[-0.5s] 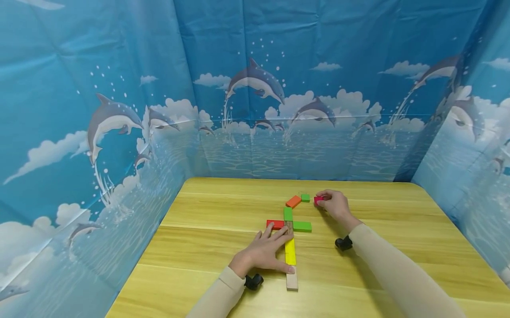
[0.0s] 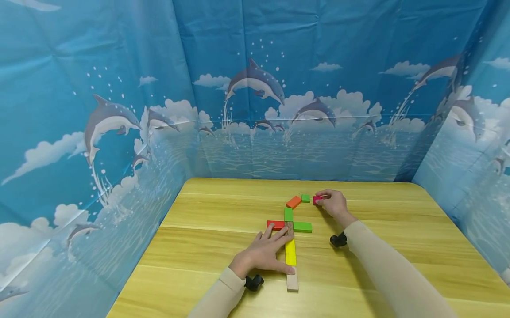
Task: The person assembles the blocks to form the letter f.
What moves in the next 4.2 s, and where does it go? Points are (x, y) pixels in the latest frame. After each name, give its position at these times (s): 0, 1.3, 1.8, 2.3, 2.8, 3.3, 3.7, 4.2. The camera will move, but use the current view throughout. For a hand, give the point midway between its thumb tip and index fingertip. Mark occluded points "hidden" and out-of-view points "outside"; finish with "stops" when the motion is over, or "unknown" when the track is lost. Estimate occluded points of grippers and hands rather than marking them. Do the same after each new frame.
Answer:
right hand: (325, 198) (323, 198) (323, 197) (328, 194) (334, 192) (344, 197) (353, 204) (365, 219)

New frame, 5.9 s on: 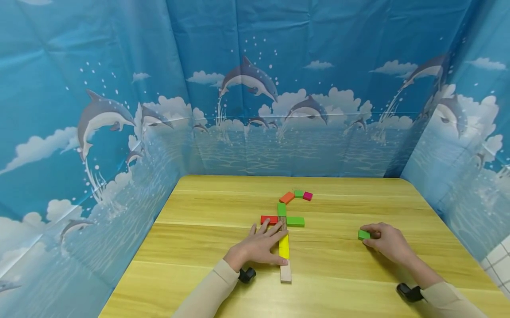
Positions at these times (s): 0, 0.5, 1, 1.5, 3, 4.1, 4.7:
small green block: (363, 235) (363, 235) (360, 232) (354, 227) (325, 207) (317, 199) (316, 198)
right hand: (369, 235) (368, 235) (366, 232) (358, 225) (330, 206) (323, 199) (322, 198)

